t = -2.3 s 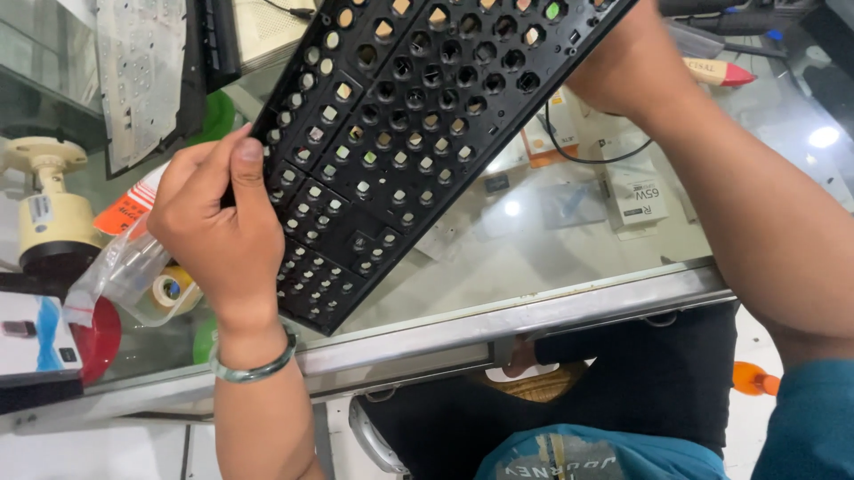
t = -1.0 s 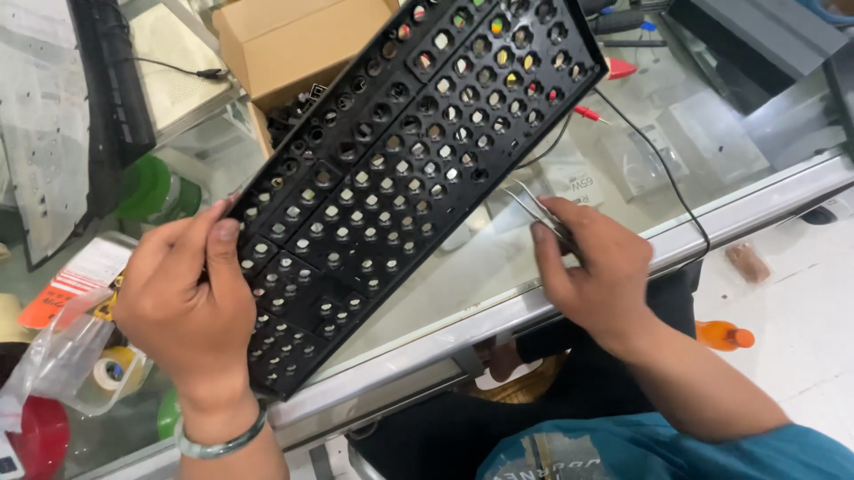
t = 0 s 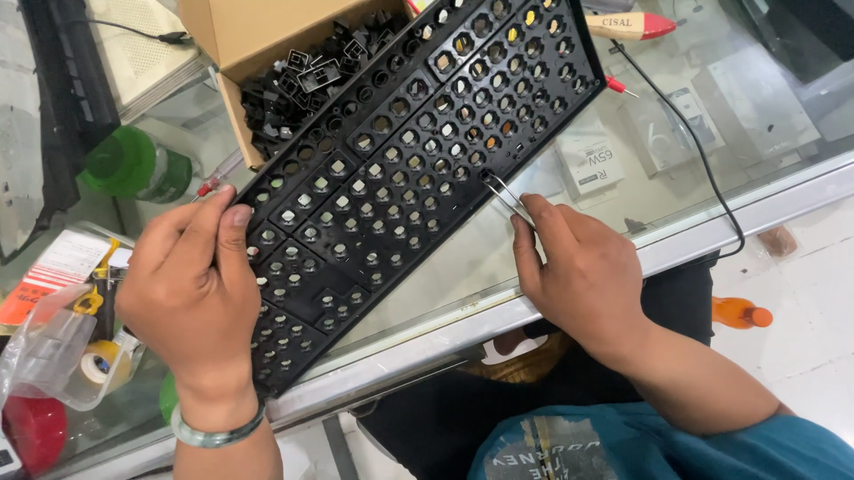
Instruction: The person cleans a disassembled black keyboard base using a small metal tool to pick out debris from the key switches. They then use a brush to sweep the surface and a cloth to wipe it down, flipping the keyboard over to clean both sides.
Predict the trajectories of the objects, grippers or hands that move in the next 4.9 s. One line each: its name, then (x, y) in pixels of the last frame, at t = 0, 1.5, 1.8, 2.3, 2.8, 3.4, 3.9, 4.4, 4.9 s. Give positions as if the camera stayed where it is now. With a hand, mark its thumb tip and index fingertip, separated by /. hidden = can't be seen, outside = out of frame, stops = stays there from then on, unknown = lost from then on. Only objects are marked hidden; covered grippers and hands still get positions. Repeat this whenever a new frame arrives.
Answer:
black keyboard frame: (407, 180) (413, 185) (409, 185) (404, 187) (345, 140) (337, 145) (306, 134) (303, 126) (402, 104)
metal tweezers: (512, 203) (512, 200) (501, 209) (509, 246) (536, 286) (485, 193) (485, 163) (548, 117) (636, 53)
black spacebar keycap: hidden hidden hidden hidden (469, 198) (456, 196) (456, 166) hidden hidden
left hand: (231, 201)/(229, 192) (232, 206)/(230, 199) (236, 199)/(231, 192) (228, 182)/(225, 175) (154, 172)/(159, 186) (137, 174)/(145, 159) (98, 174)/(109, 162) (85, 177)/(97, 160) (155, 152)/(165, 138)
right hand: (523, 220)/(528, 201) (525, 221)/(526, 199) (521, 235)/(516, 210) (516, 258)/(521, 251) (519, 243)/(518, 238) (489, 196)/(464, 190) (485, 167)/(480, 167) (474, 79)/(470, 73) outside/(580, 31)

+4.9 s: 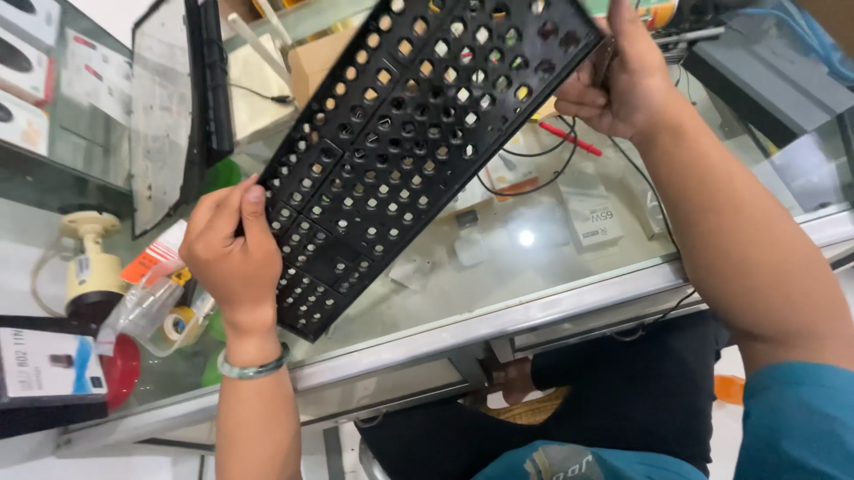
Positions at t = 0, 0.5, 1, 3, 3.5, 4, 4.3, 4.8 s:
black keyboard frame: (407, 133) (452, 49) (433, 30) (183, 163) (163, 171) (143, 180) (131, 185) (150, 163)
metal tweezers: (604, 60) outside (686, 5) hidden hidden hidden hidden (518, 44)
left hand: (249, 186)/(256, 178) (177, 104)/(158, 58) (163, 153)/(226, 105) (105, 169)/(109, 151) unknown
right hand: outside/(556, 51) outside/(627, 27) outside/(646, 25) (282, 223)/(271, 218) (296, 180)/(291, 179) (276, 313)/(260, 313) (313, 218)/(308, 224) (538, 15)/(556, 49)

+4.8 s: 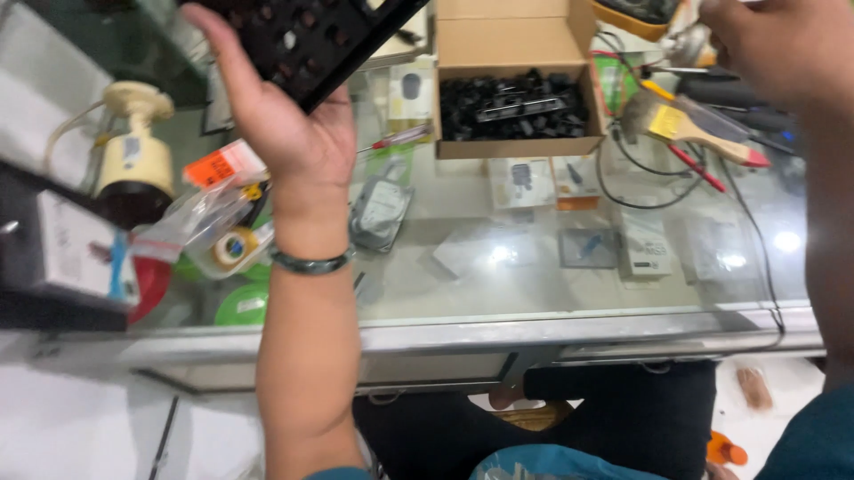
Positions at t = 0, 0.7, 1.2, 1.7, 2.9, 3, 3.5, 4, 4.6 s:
black keyboard frame: (314, 33) outside outside outside outside outside outside outside outside
metal tweezers: (687, 37) outside hidden hidden hidden outside stops
wooden paintbrush with red tip: (687, 129) (687, 129) (687, 129) (687, 129) (791, 30) outside outside (717, 2) (667, 4)
left hand: (195, 22)/outside (344, 13)/outside (343, 28)/outside (382, 42)/(411, 24) (445, 68)/(460, 33) (463, 75)/(472, 33) (506, 91)/(541, 50) (490, 92)/(516, 47) (479, 85)/(476, 29)
right hand: (720, 12)/(724, 54) outside unknown

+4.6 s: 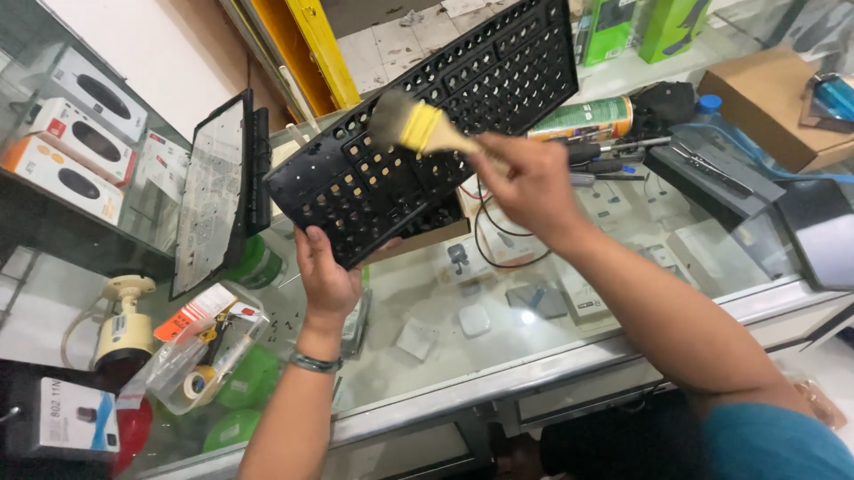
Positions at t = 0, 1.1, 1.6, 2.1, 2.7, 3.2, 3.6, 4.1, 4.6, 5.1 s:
black keyboard frame: (427, 127) (376, 120) (369, 117) (368, 124) (364, 127) (416, 162) (411, 242) (411, 271) (412, 275) (390, 260)
wooden paintbrush with red tip: (443, 135) (561, 67) (511, 103) (438, 131) (382, 198) (454, 189) (427, 303) (414, 321) (442, 261) (449, 257)
left hand: (309, 229)/(313, 189) (260, 224)/(278, 192) (257, 224)/(267, 197) (265, 232)/(277, 204) (245, 240)/(257, 217) (273, 254)/(280, 227) (325, 373)/(312, 348) (335, 399)/(322, 374) (328, 404)/(319, 376) (314, 421)/(314, 367)
right hand: (479, 152)/(476, 135) (555, 103)/(563, 88) (508, 142)/(514, 126) (446, 183)/(448, 166) (418, 220)/(414, 197) (471, 226)/(463, 211) (422, 330)/(412, 311) (408, 317)/(407, 300) (443, 270)/(432, 261) (438, 274)/(443, 257)

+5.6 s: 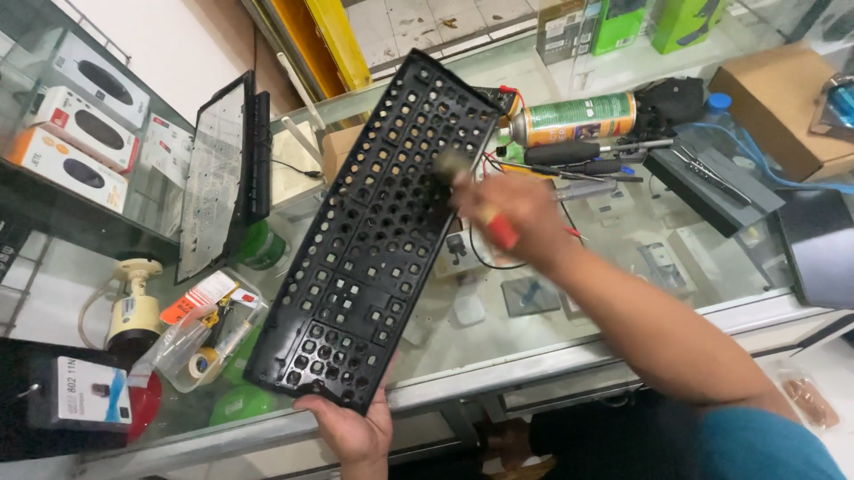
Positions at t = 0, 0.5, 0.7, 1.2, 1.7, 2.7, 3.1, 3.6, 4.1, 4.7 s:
black keyboard frame: (380, 229) (397, 174) (392, 120) (428, 110) (418, 137) (397, 139) (441, 114) (433, 121) (429, 123) (413, 137)
wooden paintbrush with red tip: (474, 200) (514, 138) (409, 278) (415, 245) (373, 184) (326, 122) (359, 267) (481, 201) (402, 289) (599, 137)
left hand: (297, 401)/(307, 340) (288, 314)/(310, 253) (300, 237)/(323, 191) (320, 229)/(352, 190) (318, 240)/(329, 191) (293, 232)/(337, 183) (302, 226)/(341, 198) (304, 218)/(327, 186) (343, 234)/(302, 205) (274, 224)/(302, 177)
right hand: (462, 211)/(462, 201) (490, 153)/(499, 131) (407, 287)/(392, 259) (411, 256)/(397, 230) (349, 194)/(348, 190) (305, 126)/(307, 131) (349, 263)/(338, 253) (476, 188)/(471, 192) (404, 294)/(394, 270) (573, 156)/(580, 132)

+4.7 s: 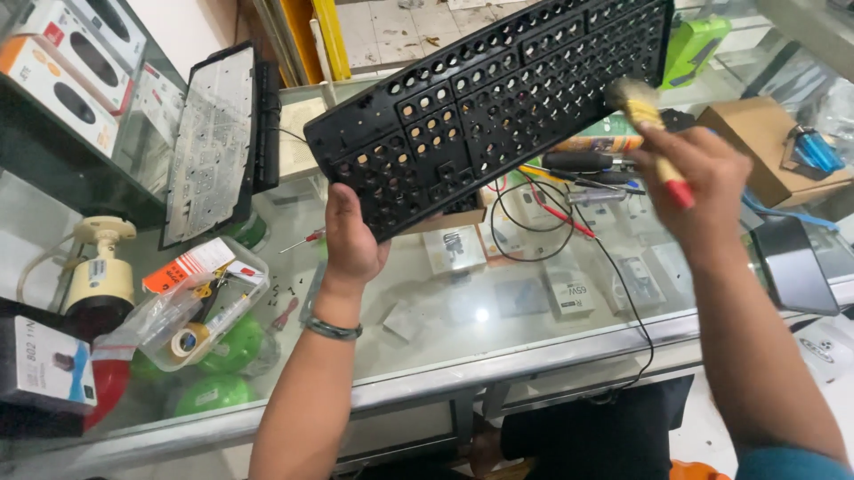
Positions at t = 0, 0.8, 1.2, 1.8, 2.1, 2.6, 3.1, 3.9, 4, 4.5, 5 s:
black keyboard frame: (494, 113) (480, 104) (536, 118) (515, 107) (475, 100) (467, 113) (497, 122) (479, 120) (472, 117) (473, 117) (463, 122)
wooden paintbrush with red tip: (651, 140) (757, 103) (698, 91) (630, 88) (576, 113) (572, 126) (646, 91) (560, 127) (546, 134) (589, 107) (624, 95)
left hand: (337, 183)/(362, 141) (308, 180)/(325, 136) (451, 255)/(468, 237) (439, 254)/(343, 151) (354, 196)/(394, 154) (336, 187)/(383, 153) (365, 197)/(415, 172) (343, 189)/(394, 163) (338, 188)/(392, 163) (333, 189)/(381, 158) (302, 193)/(353, 164)
right hand: (623, 155)/(633, 134) (735, 108)/(735, 93) (710, 84)/(667, 79) (582, 98)/(613, 85) (537, 108)/(563, 106) (581, 154)/(563, 120) (626, 107)/(628, 77) (547, 141)/(542, 119) (535, 159)/(525, 134) (564, 125)/(569, 97) (615, 107)/(606, 86)

